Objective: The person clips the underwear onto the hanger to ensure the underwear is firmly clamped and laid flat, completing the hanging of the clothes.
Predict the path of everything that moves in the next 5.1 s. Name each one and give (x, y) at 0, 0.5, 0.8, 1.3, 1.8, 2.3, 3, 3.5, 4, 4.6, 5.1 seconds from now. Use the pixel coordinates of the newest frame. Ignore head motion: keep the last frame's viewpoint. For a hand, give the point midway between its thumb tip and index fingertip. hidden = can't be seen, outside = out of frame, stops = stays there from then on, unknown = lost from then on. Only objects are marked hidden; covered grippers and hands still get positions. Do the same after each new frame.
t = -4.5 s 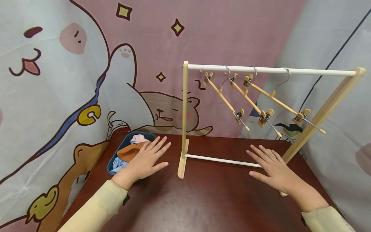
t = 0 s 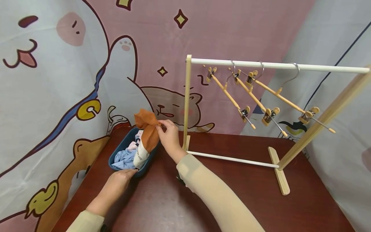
orange underwear with white waistband: (147, 135) (157, 137) (165, 144) (197, 160) (216, 182) (215, 185) stops
right hand: (160, 123) (170, 125) (179, 133) (208, 143) (222, 164) (224, 171) (238, 173) (239, 177) (235, 182) stops

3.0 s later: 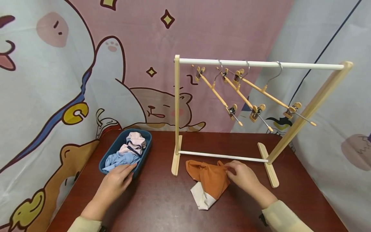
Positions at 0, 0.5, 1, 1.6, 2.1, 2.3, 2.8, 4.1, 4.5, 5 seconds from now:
orange underwear with white waistband: (209, 182) (208, 183) (208, 183) (207, 183) (206, 182) (206, 183) (206, 183) (209, 183) (209, 182) (208, 172)
left hand: (139, 170) (176, 179) (198, 189) (196, 194) (195, 191) (193, 194) (197, 184) (191, 180) (188, 179) (179, 160)
right hand: (229, 170) (231, 173) (227, 179) (226, 180) (226, 180) (227, 179) (225, 178) (224, 184) (229, 195) (245, 165)

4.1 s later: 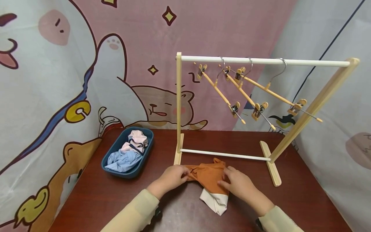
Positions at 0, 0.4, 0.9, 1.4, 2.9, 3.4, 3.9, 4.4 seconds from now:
orange underwear with white waistband: (211, 182) (211, 180) (210, 171) (207, 177) (203, 169) (204, 161) (208, 159) (205, 162)
left hand: (193, 179) (190, 178) (181, 158) (175, 157) (183, 150) (169, 137) (168, 135) (176, 136)
right hand: (226, 183) (231, 193) (247, 163) (239, 169) (243, 170) (252, 150) (255, 144) (251, 144)

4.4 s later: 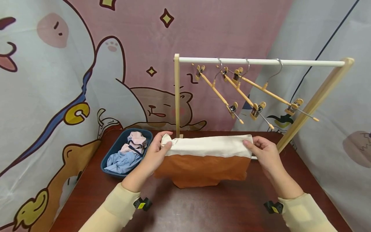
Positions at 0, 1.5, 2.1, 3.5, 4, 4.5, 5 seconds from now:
orange underwear with white waistband: (204, 162) (206, 162) (207, 180) (207, 184) stops
left hand: (175, 137) (162, 136) (174, 151) (177, 182) (173, 188) (178, 201) (182, 198)
right hand: (249, 144) (264, 139) (248, 154) (244, 179) (245, 184) (243, 194) (239, 185)

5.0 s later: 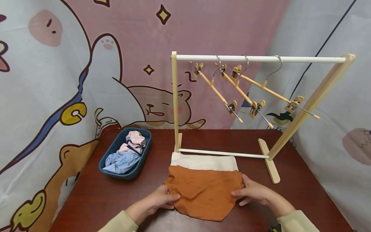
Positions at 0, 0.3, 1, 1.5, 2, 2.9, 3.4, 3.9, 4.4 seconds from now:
orange underwear with white waistband: (205, 186) (205, 186) (207, 188) (206, 188) (205, 189) (207, 190) (209, 192) stops
left hand: (181, 197) (179, 198) (175, 188) (175, 175) (184, 168) unknown
right hand: (239, 183) (241, 189) (243, 182) (230, 176) (225, 174) (220, 174) (223, 175) (224, 175) (226, 176)

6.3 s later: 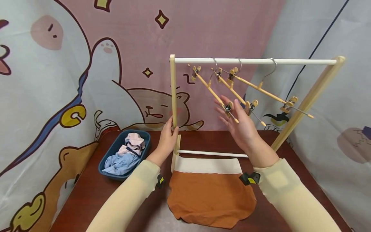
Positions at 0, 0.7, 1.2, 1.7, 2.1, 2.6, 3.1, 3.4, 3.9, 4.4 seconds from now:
wooden clip hanger: (211, 90) (208, 90) (209, 90) (209, 90) (208, 87) (212, 109) (211, 124) (211, 137) (214, 148) (214, 151)
right hand: (231, 98) (215, 94) (220, 99) (220, 97) (218, 94) (227, 118) (223, 134) (224, 145) (229, 155) (232, 155)

